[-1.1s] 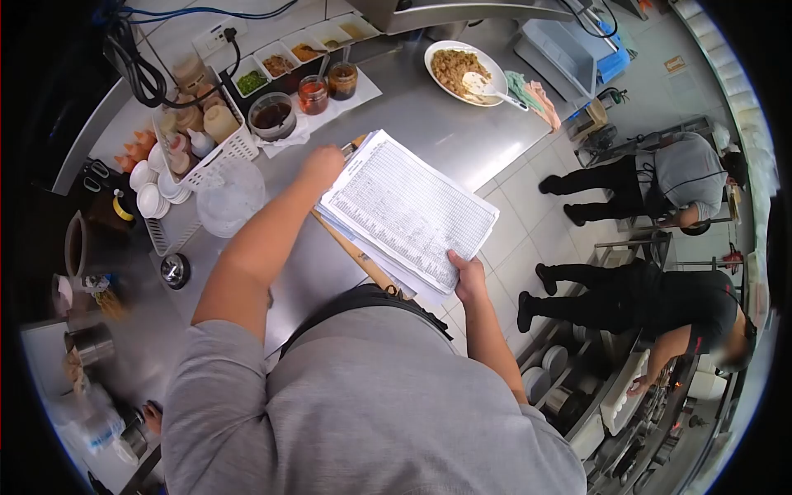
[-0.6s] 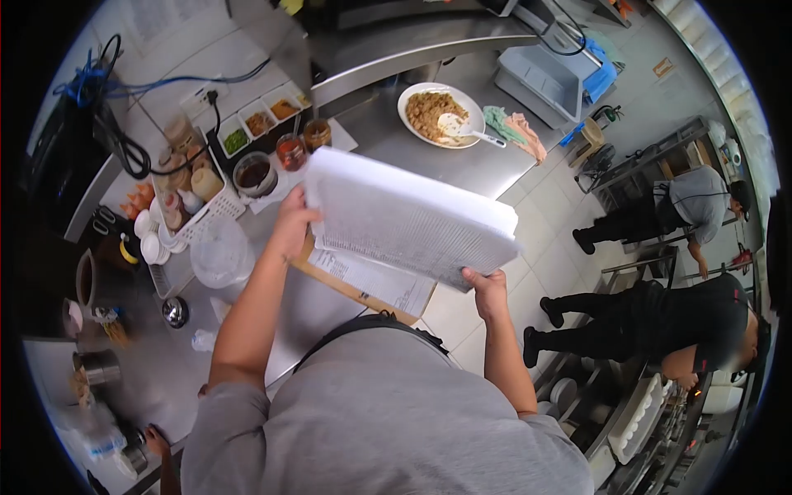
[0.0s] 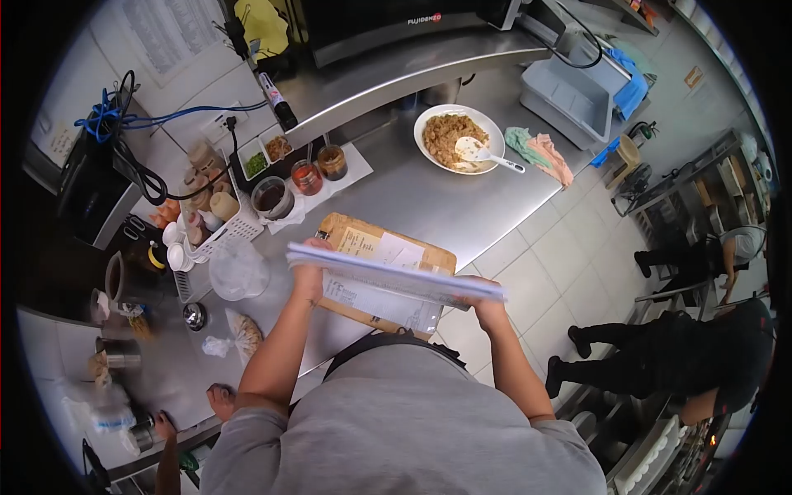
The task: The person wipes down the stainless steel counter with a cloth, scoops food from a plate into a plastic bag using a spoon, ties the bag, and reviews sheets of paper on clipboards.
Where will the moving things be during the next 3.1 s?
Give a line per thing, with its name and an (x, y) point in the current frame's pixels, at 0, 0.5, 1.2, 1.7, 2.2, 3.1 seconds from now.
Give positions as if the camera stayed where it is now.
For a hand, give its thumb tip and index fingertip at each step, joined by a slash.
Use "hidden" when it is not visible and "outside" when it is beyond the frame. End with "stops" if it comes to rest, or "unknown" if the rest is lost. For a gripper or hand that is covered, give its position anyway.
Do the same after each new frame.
stack of printed paper sheets: (396, 275) (417, 265) (384, 269) (379, 269) (378, 267) (366, 264)
left hand: (328, 252)/(324, 250) (328, 237)/(329, 225) (311, 251)/(312, 245) stops
right hand: (455, 295)/(456, 280) (475, 290)/(476, 278) (432, 286)/(432, 276) (425, 290)/(428, 281) (425, 291)/(426, 280) (317, 293)/(309, 274)

